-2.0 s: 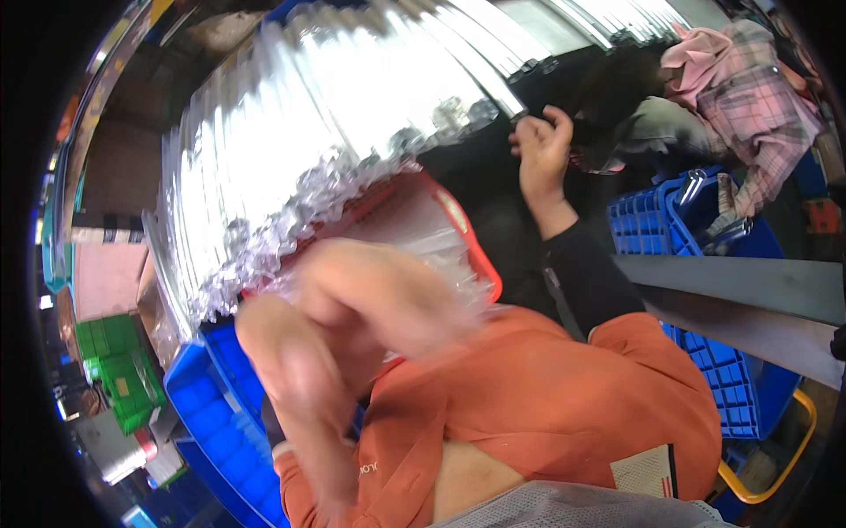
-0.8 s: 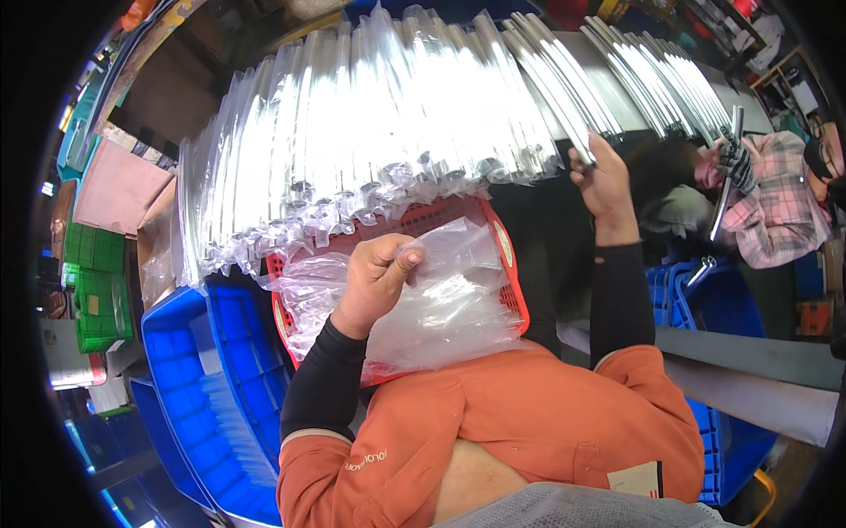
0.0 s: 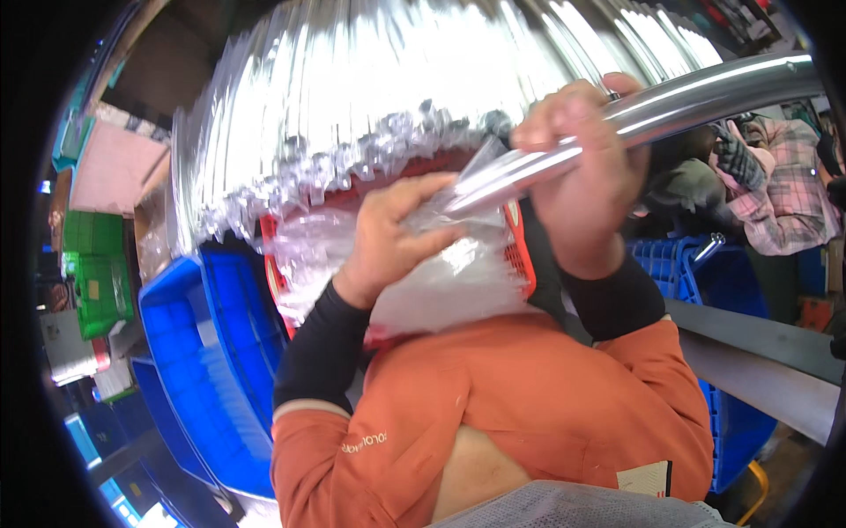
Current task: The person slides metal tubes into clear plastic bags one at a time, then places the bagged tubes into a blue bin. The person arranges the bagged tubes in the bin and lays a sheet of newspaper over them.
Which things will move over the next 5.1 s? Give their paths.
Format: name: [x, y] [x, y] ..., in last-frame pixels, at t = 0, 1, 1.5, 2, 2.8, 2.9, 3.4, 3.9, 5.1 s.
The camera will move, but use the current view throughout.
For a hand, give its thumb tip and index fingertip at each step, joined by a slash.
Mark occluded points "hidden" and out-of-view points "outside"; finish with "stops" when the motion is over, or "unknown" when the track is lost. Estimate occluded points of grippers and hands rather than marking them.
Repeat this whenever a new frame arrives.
shiny metal tube: [634, 119] [441, 7] hidden hidden hidden hidden hidden hidden hidden
clear plastic bag: [456, 198] [444, 14] hidden hidden hidden hidden hidden hidden hidden
shiny metal tube: hidden hidden hidden [561, 54] [580, 115] [570, 111] [617, 117] [614, 203] hidden
clear plastic bag: hidden hidden [438, 245] [440, 234] [444, 267] [444, 253] [433, 241] [442, 260] hidden
right hand: [578, 103]/[601, 63] [433, 54]/[440, 23] [569, 74]/[584, 48] [569, 81]/[573, 50] [591, 45]/[577, 13] [577, 37]/outside [561, 112]/[587, 41] [788, 188]/[780, 122] [587, 68]/[590, 49]

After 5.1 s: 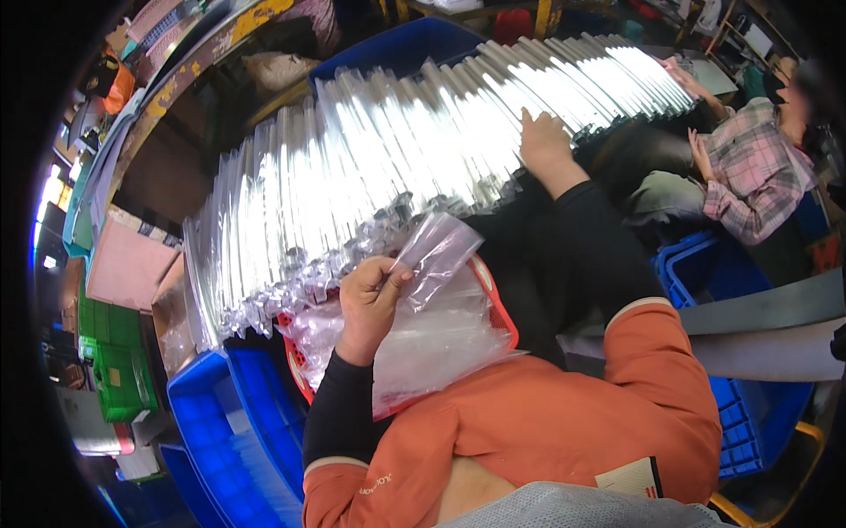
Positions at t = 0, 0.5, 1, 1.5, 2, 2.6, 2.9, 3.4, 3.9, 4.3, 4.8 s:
shiny metal tube: [502, 106] [508, 119] [528, 156] [503, 219] [472, 145] hidden hidden hidden hidden hidden hidden
clear plastic bag: [434, 257] [441, 278] [436, 279] [501, 221] [473, 153] hidden hidden hidden hidden hidden hidden
shiny metal tube: hidden hidden hidden hidden hidden [504, 113] [560, 127] [536, 145] [545, 167] [530, 199] [501, 166]
clear plastic bag: hidden hidden hidden hidden hidden [432, 252] [431, 278] [410, 259] [423, 292] [486, 240] [504, 171]
left hand: [406, 271]/[403, 276] [424, 300]/[414, 291] [426, 296]/[409, 274] [462, 174]/[459, 175] [434, 260]/[434, 253] [427, 266]/[433, 264] [427, 283]/[434, 281] [409, 279]/[411, 285] [450, 306]/[428, 268] [479, 226]/[472, 209] [444, 279]/[440, 265]
right hand: [531, 131]/[530, 112] [517, 118]/[520, 129] [523, 132]/[530, 99] [572, 237]/[607, 152] [455, 148]/[455, 95] [519, 145]/[530, 124] [541, 174]/[526, 141] [508, 191]/[502, 137] [520, 160]/[532, 122] [649, 192]/[629, 113] [460, 147]/[463, 105]

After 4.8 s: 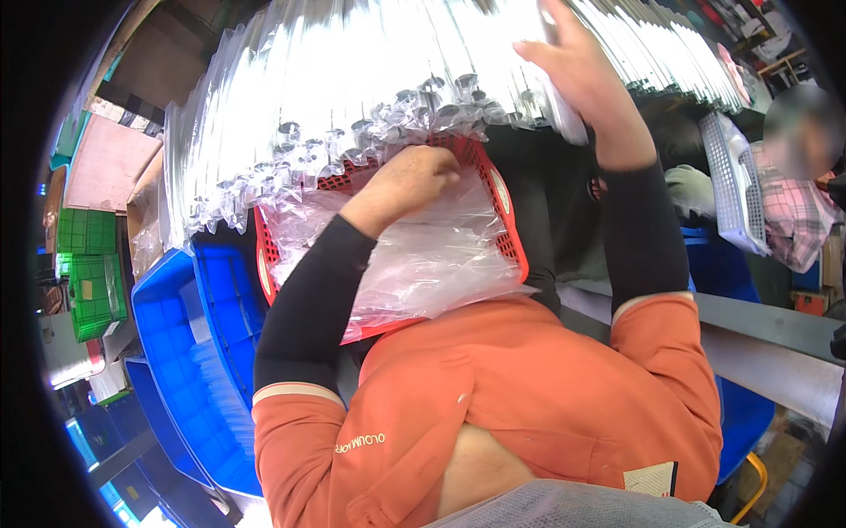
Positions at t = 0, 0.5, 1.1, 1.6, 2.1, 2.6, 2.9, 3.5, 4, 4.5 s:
shiny metal tube: hidden [562, 44] [618, 104] [632, 147] [663, 107] [500, 73] [516, 48] hidden hidden hidden
clear plastic bag: hidden [452, 182] [462, 199] [468, 199] [527, 140] [500, 80] [518, 53] hidden hidden hidden
shiny metal tube: hidden hidden hidden hidden hidden hidden hidden [556, 41] [602, 85] [628, 134]
clear plastic bag: hidden hidden hidden hidden hidden hidden hidden [452, 170] [457, 198] [531, 156]
left hand: [457, 182]/[454, 166] [445, 182]/[432, 183] [455, 202]/[445, 205] [489, 176]/[488, 158] [567, 99]/[561, 94] unknown
right hand: [517, 39]/[528, 3] [567, 72]/[584, 54] [630, 60]/[630, 35] [793, 135]/[779, 98] unknown

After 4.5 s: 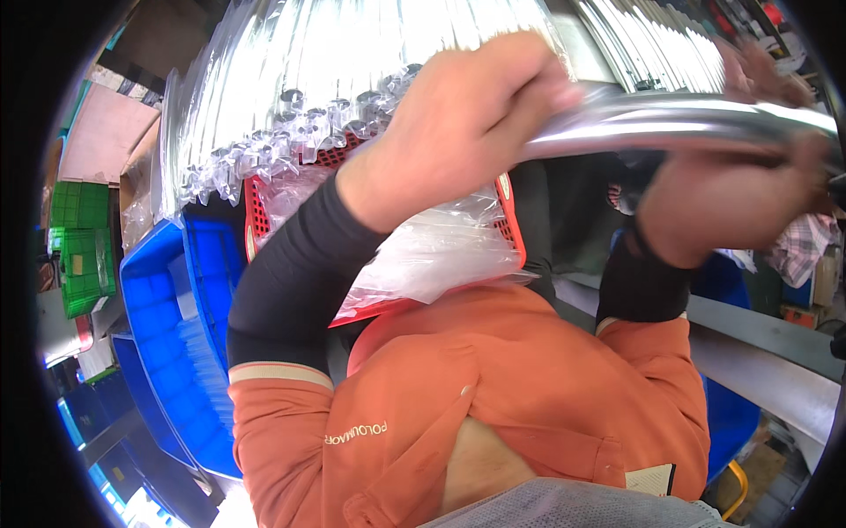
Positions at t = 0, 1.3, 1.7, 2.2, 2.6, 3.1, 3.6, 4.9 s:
shiny metal tube: hidden [603, 12] [643, 80] [656, 77] [612, 11] [502, 6] hidden hidden
clear plastic bag: hidden [467, 139] [466, 161] [460, 141] [601, 21] [503, 12] hidden hidden
shiny metal tube: hidden [569, 24] [569, 24] [569, 24] [569, 24] [569, 24] [552, 19] [635, 89]
clear plastic bag: hidden hidden hidden hidden hidden hidden [449, 133] [591, 95]
left hand: [555, 89]/[548, 86] [444, 131]/[448, 136] [445, 148]/[438, 157] [473, 151]/[461, 131] unknown
right hand: [791, 131]/[789, 91] [595, 38]/[599, 37] [684, 30]/[675, 21] [685, 45]/[696, 36] [524, 139]/[611, 63] [488, 14]/outside [552, 50]/[569, 40] [691, 128]/[745, 85]

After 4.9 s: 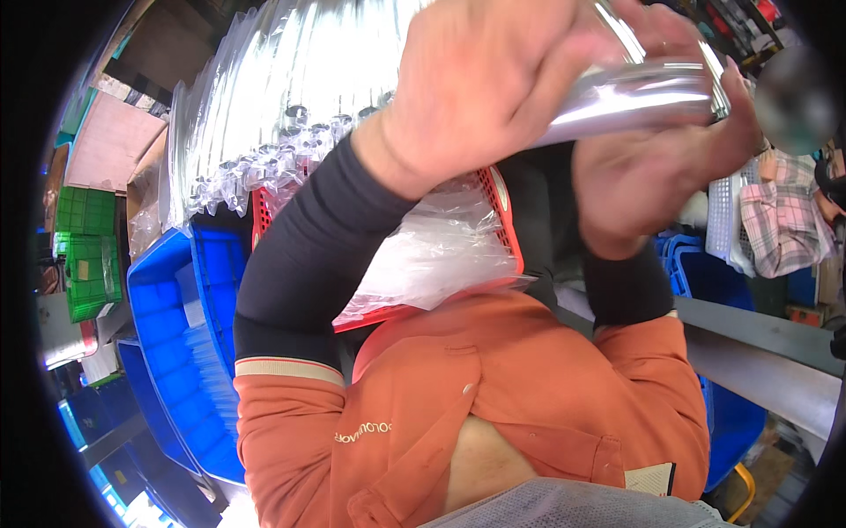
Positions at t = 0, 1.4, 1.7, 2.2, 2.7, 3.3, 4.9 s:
shiny metal tube: hidden [633, 19] [600, 14] [644, 95] [658, 95] [623, 142] hidden
clear plastic bag: hidden [441, 156] [433, 154] [455, 184] [451, 191] [456, 189] hidden
left hand: [573, 53]/[567, 47] [438, 175]/[422, 128] [438, 180]/[413, 124] [455, 209]/[441, 128] [468, 216]/[441, 138] [470, 162]/[470, 155] [436, 164]/[429, 166]
right hand: [675, 134]/[730, 87] [534, 64]/[532, 40] [597, 52]/[616, 41] [684, 44]/[666, 5] [641, 78]/[674, 42] [791, 109]/[771, 76] [655, 67]/[643, 34]

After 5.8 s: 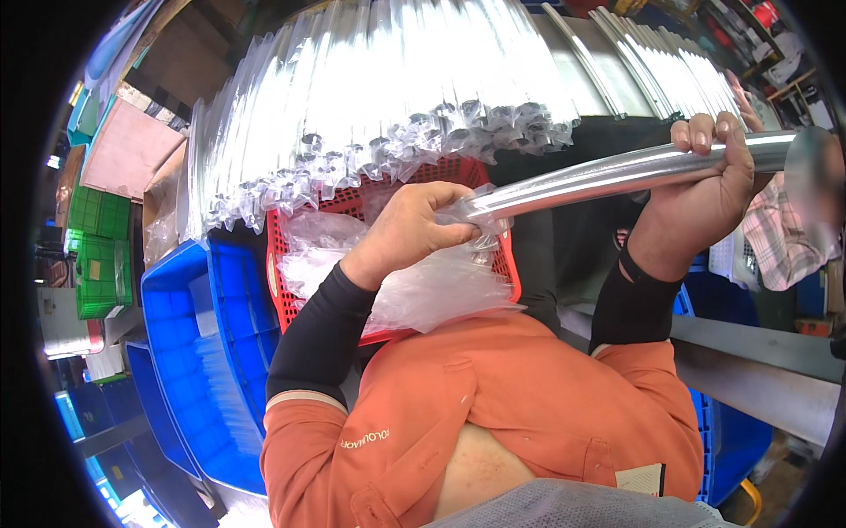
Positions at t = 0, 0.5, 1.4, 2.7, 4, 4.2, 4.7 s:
shiny metal tube: [628, 172] [620, 187] [508, 72] hidden hidden hidden hidden
clear plastic bag: [465, 222] [456, 243] [510, 79] hidden hidden hidden hidden
shiny metal tube: [586, 59] [586, 59] [586, 59] [616, 92] [616, 102] [618, 97] [615, 151]
clear plastic bag: hidden hidden hidden [472, 193] [469, 211] [467, 189] [509, 178]
left hand: [474, 239]/[478, 208] [465, 218]/[474, 208] outside [431, 186]/[430, 185] [431, 225]/[428, 208] [440, 209]/[431, 191] [512, 145]/[512, 143]
right hand: [736, 139]/[755, 127] [743, 137]/[739, 135] [488, 85]/[511, 28] [612, 138]/[588, 116] [629, 52]/[624, 61] [627, 65]/[631, 54] [761, 133]/[774, 106]

